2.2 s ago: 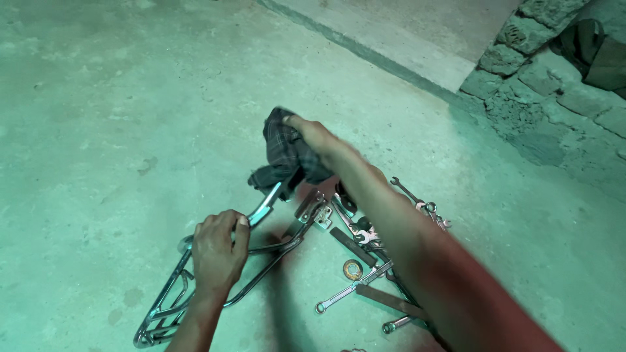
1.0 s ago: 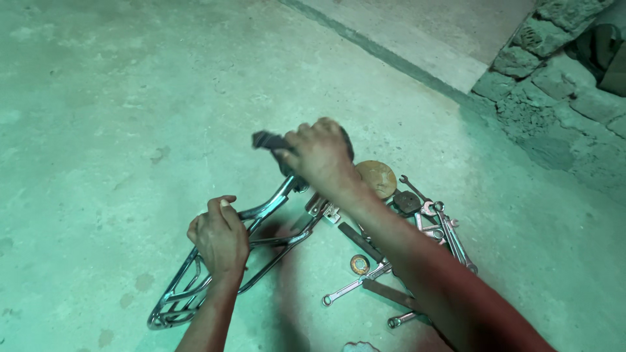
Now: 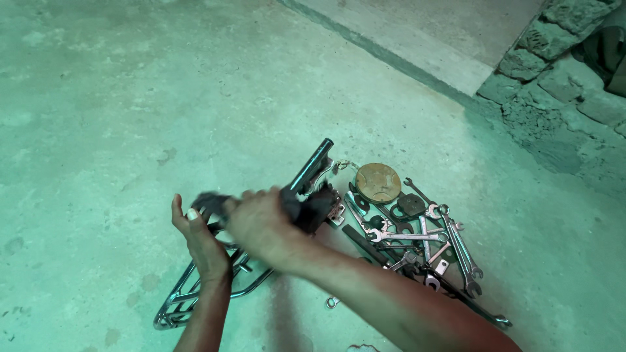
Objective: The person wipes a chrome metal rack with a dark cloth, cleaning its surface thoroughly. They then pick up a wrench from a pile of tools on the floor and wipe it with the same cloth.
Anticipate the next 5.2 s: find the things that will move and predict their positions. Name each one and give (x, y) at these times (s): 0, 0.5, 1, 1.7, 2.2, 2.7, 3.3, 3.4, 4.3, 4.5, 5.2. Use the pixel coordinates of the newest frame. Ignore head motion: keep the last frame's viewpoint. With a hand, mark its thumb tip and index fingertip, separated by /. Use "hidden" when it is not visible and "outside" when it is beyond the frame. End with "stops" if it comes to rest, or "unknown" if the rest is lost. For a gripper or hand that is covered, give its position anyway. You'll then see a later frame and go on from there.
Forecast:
chrome metal rack: (245, 256) (258, 262) (278, 264) (256, 248) (251, 258) (248, 251) (254, 261) (251, 265) (249, 279) (249, 275) (252, 273)
dark checked cloth: (272, 208) (296, 255) (252, 262) (272, 266) (251, 280) (225, 246) (227, 214) (240, 224) (242, 217) (279, 192) (299, 181)
left hand: (190, 213)/(176, 198) (209, 213)/(213, 225) (229, 234)/(225, 228) (223, 235)/(248, 255) (209, 235)/(222, 244) (191, 243)/(214, 241) (240, 263)/(226, 246) (238, 264)/(218, 242) (243, 266)/(221, 242) (244, 266)/(226, 225) (249, 275)/(227, 223)
right hand: (229, 228)/(238, 209) (257, 258)/(258, 226) (245, 275)/(252, 247) (255, 293)/(264, 273) (246, 322)/(239, 281) (214, 260)/(225, 228) (231, 253)/(224, 226) (247, 234)/(242, 211) (249, 241)/(247, 217) (274, 217)/(274, 197) (286, 206)/(285, 185)

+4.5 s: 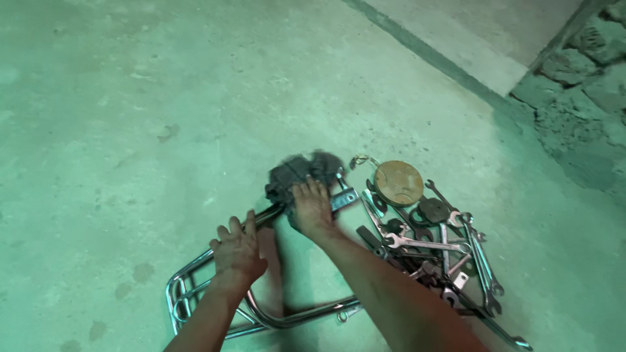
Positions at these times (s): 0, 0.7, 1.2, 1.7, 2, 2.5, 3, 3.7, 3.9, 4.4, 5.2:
dark checked cloth: (301, 180) (325, 171) (332, 178) (320, 186) (315, 191) (317, 192) (292, 213) (256, 227) (276, 230) (255, 237) (260, 203)
left hand: (263, 256)/(247, 211) (269, 266)/(248, 209) (268, 264)/(250, 207) (269, 262)/(250, 207) (269, 263)/(250, 208) (272, 264)/(248, 208) (270, 223)/(227, 199) (235, 219)/(207, 211) (228, 221)/(214, 211) (216, 225)/(197, 217) (225, 220)/(207, 211)
right hand: (294, 206)/(296, 185) (310, 196)/(310, 174) (311, 190)/(313, 168) (313, 183)/(316, 170) (303, 183)/(304, 171) (309, 192)/(302, 174) (299, 216)/(288, 196) (268, 214)/(270, 191) (284, 215)/(272, 203) (264, 220)/(258, 202) (277, 244)/(265, 204)

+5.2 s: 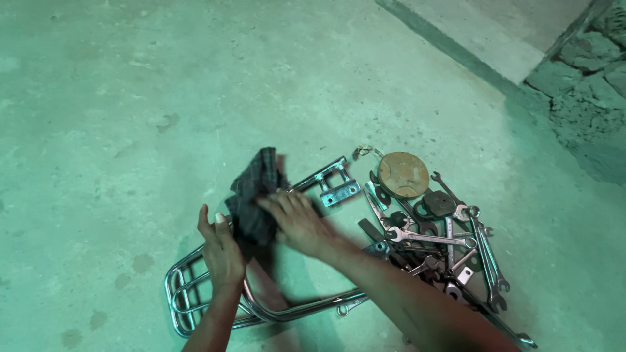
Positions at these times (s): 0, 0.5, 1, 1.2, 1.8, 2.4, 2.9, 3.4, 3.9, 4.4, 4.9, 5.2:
dark checked cloth: (257, 198) (257, 201) (276, 195) (269, 189) (247, 228) (277, 208) (270, 215) (251, 223) (287, 174) (282, 189) (278, 194) (252, 215)
left hand: (221, 215)/(204, 205) (223, 217)/(205, 206) (246, 226)/(243, 219) (253, 220)/(233, 219) (250, 231)/(243, 217) (225, 221)/(215, 206) (226, 227)/(221, 212) stops
right hand: (275, 239)/(263, 198) (261, 223)/(261, 204) (286, 186)/(285, 178) (282, 178)/(274, 173) (271, 265)/(246, 209) (292, 217)/(280, 185) (272, 225)/(285, 191) (268, 233)/(263, 201) (296, 173)/(310, 154) (300, 214)/(293, 191) (277, 200)/(288, 184) (271, 237)/(263, 203)

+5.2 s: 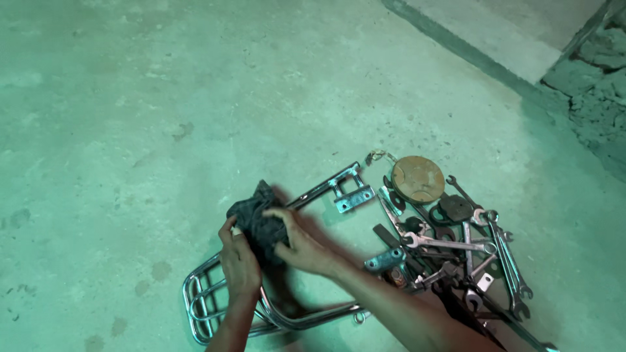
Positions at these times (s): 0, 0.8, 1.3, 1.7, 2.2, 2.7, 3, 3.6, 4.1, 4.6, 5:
dark checked cloth: (260, 221) (294, 204) (284, 215) (244, 239) (239, 268) (260, 288) (247, 258) (263, 228) (255, 289) (286, 285) (268, 304)
left hand: (236, 230)/(233, 217) (234, 232)/(228, 214) (229, 235)/(222, 217) (198, 253)/(188, 239) (214, 233)/(225, 227) (251, 237)/(237, 223) (231, 227)/(214, 223) (238, 232)/(218, 229) (257, 236)/(232, 240) (260, 257)/(237, 241) (266, 253)/(234, 242)
right hand: (280, 242)/(270, 209) (296, 207)/(295, 183) (294, 208)/(287, 191) (253, 235)/(248, 223) (243, 290)/(237, 271) (250, 339)/(239, 327) (243, 292)/(235, 261) (237, 253)/(233, 233) (270, 330)/(240, 320) (287, 320)/(295, 273) (269, 319)/(275, 288)

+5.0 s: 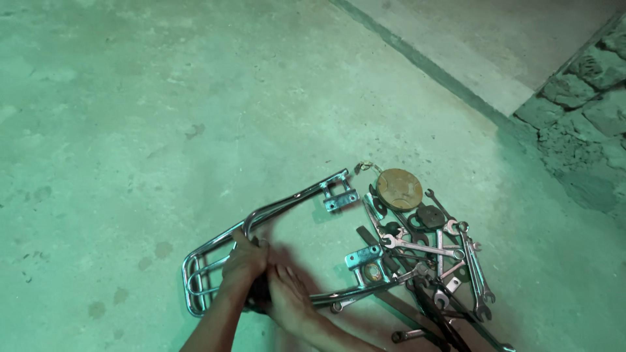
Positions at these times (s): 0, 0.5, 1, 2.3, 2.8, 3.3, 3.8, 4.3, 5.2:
chrome metal rack: (275, 250) (275, 251) (278, 252) (281, 249) (278, 250) (281, 250) (278, 250) (270, 244) (289, 187)
dark checked cloth: (262, 286) (291, 303) (289, 312) (229, 262) (232, 285) (258, 258) (255, 282) (282, 250) (310, 201)
left hand: (264, 241)/(236, 230) (268, 242)/(236, 230) (268, 234)/(238, 230) (236, 243)/(252, 230) (219, 254)/(220, 239) (212, 222)/(218, 213) (260, 214)/(255, 221) (264, 195)/(258, 203) (255, 207)/(257, 178)
right hand: (262, 300)/(270, 273) (311, 320)/(288, 287) (305, 314)/(286, 287) (257, 285)/(248, 248) (256, 291)/(238, 260) (275, 253)/(285, 228) (261, 292)/(271, 257) (300, 219)/(303, 213) (313, 178)/(298, 181)

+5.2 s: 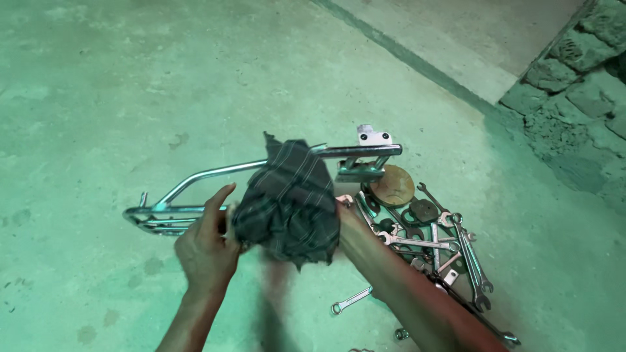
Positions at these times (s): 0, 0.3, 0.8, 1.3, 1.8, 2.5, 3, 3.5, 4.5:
chrome metal rack: (266, 191) (261, 199) (249, 189) (243, 186) (254, 201) (261, 196) (256, 198) (262, 191) (242, 221)
dark checked cloth: (290, 203) (266, 218) (272, 224) (235, 193) (234, 213) (268, 157) (270, 175) (269, 188) (292, 257)
left hand: (231, 215)/(229, 185) (216, 241)/(208, 221) (226, 194)/(210, 162) (221, 215)/(209, 191) (180, 190)/(201, 177) (207, 204)/(225, 206) (197, 205)/(194, 187) (212, 206)/(215, 189) (249, 262)/(248, 238)
right hand: (291, 180)/(277, 183) (285, 188)/(273, 190) (275, 202)/(281, 178) (221, 248)/(212, 209) (231, 238)/(217, 233) (273, 179)/(258, 149) (276, 195)/(263, 178) (278, 197)/(262, 189) (271, 260)/(264, 251)

